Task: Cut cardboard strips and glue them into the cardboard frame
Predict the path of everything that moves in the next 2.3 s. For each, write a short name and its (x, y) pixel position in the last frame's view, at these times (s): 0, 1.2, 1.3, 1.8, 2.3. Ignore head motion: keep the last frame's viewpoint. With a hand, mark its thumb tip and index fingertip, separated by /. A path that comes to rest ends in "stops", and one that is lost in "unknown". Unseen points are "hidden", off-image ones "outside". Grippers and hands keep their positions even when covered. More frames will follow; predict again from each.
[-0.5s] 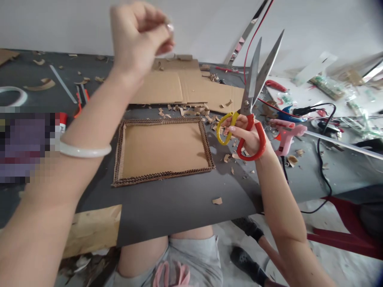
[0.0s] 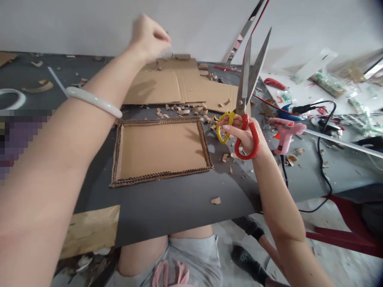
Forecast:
right hand: (222, 126)/(222, 123) (218, 124)/(229, 119) (220, 122)/(233, 120) (228, 120)/(239, 120) (226, 123)/(237, 120)

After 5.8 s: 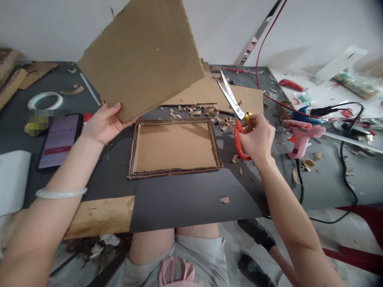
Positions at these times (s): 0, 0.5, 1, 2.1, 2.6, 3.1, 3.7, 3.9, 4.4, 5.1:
red and yellow handled scissors: (240, 114) (228, 126) (222, 128) (238, 157) (220, 130) (212, 137) stops
rectangular cardboard sheet: (144, 57) (127, 61) (86, 83) (149, 101) (145, 100) (139, 95) (144, 93) (146, 102) (146, 97) (150, 98)
left hand: (132, 104)/(131, 92) (115, 120)/(115, 108) (99, 128)/(95, 113) (113, 118)/(117, 114) (110, 117)/(114, 113) (107, 115)/(110, 112) (119, 122)/(119, 118) (124, 130)/(119, 121) (127, 131)/(119, 121) (129, 132)/(124, 124)
right hand: (233, 126)/(243, 121) (219, 137)/(229, 129) (221, 139)/(227, 129) (238, 162)/(233, 180) (220, 141)/(217, 152) (211, 150)/(213, 154) (210, 156)/(217, 157) (210, 158)/(217, 156) stops

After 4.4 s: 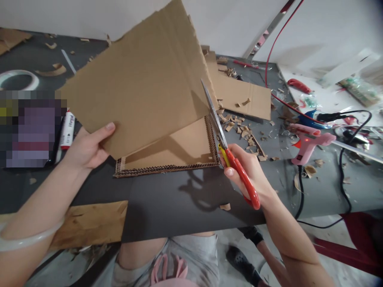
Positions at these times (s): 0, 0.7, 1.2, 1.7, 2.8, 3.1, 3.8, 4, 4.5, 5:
rectangular cardboard sheet: (144, 86) (147, 87) (143, 89) (142, 90) (144, 97) (133, 88) (142, 94) (141, 93) (139, 92) (138, 89)
left hand: (119, 127)/(109, 114) (121, 129)/(115, 118) (118, 125)/(113, 116) (112, 123)/(111, 112) (116, 126)/(113, 112) (111, 122)/(107, 109) (116, 127)/(115, 113) (115, 125)/(113, 111) (117, 129)/(114, 113) (118, 129)/(113, 115)
right hand: (223, 168)/(221, 161) (223, 171)/(221, 162) (222, 172)/(221, 163) (222, 168)/(220, 158) (219, 170)/(218, 157) (221, 169)/(220, 157) (219, 170)/(218, 156) (219, 171)/(219, 157) (219, 170)/(220, 157) (218, 161)/(220, 158)

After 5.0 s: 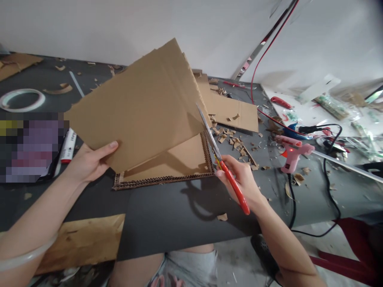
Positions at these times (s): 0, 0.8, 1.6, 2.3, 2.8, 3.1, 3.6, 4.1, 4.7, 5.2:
red and yellow handled scissors: (217, 153) (216, 152) (220, 151) (220, 152) (221, 150) (223, 150) (222, 149) (227, 149) stops
rectangular cardboard sheet: (141, 108) (141, 107) (146, 113) (146, 113) (145, 114) (149, 116) (148, 119) (155, 126) (155, 128) (158, 135)
left hand: (122, 144)/(117, 130) (122, 142)/(117, 131) (124, 148)/(117, 132) (123, 148)/(116, 130) (125, 151)/(116, 129) (127, 152)/(119, 130) (128, 150)/(121, 132) (132, 156)/(129, 139) (134, 158)/(130, 142) (137, 162)/(134, 146)
right hand: (213, 171)/(216, 169) (213, 167)/(216, 171) (217, 167)/(216, 168) (214, 167)/(222, 174) (218, 167)/(218, 169) (218, 167)/(222, 172) (217, 165)/(225, 173) (220, 166)/(225, 173) (218, 167)/(220, 170) (220, 166)/(226, 176)

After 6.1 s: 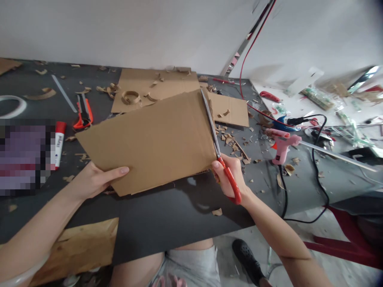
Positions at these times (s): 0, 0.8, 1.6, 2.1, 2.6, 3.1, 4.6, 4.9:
red and yellow handled scissors: (217, 147) (221, 147) (232, 138) (224, 142) stops
rectangular cardboard sheet: (152, 143) (158, 158) (108, 81) (124, 102) stops
narrow cardboard strip: hidden (199, 96) (199, 96) (190, 111) (156, 151) (161, 184) (165, 178) (165, 178)
cardboard frame tray: (157, 169) (157, 169) (157, 169) (158, 157) (145, 175) (147, 171) stops
left hand: (130, 167)/(130, 153) (135, 176)/(135, 161) (107, 94)/(96, 83) (157, 170)/(165, 146) (145, 183)/(152, 164) (161, 191)/(168, 180) (156, 177)/(163, 170) (156, 177)/(162, 171)
right hand: (210, 161)/(218, 173) (212, 156)/(225, 170) (231, 146)/(240, 148) (201, 117)/(199, 113) (193, 146)/(188, 144) (190, 174)/(186, 178) (201, 150)/(200, 151) (201, 156)/(198, 153)

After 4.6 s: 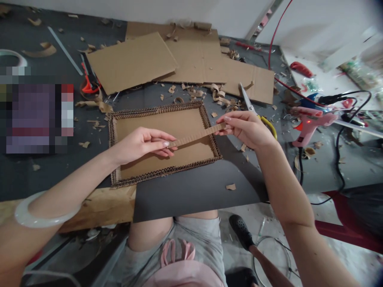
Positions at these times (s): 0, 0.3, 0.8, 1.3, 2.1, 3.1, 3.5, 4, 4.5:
red and yellow handled scissors: (253, 112) (253, 112) (253, 112) (253, 112) (253, 112) (253, 112) (253, 112) (250, 110) (262, 80)
narrow cardboard strip: (196, 136) (195, 137) (196, 140) (201, 147) (200, 152) (193, 144) (194, 130) (144, 77) (121, 85)
left hand: (172, 146)/(177, 141) (172, 147)/(176, 142) (171, 145)/(177, 144) (172, 156)/(177, 152) (174, 161)/(177, 161) (174, 148)/(176, 142) (163, 131)/(171, 130) (148, 120)/(152, 110) (153, 121)/(152, 121)
right hand: (224, 120)/(220, 122) (222, 127)/(218, 124) (222, 138)/(219, 137) (224, 147)/(220, 148) (226, 146)/(222, 148) (252, 121)/(259, 130) (254, 132)/(255, 133) (247, 122)/(263, 116) (260, 96)/(251, 104)

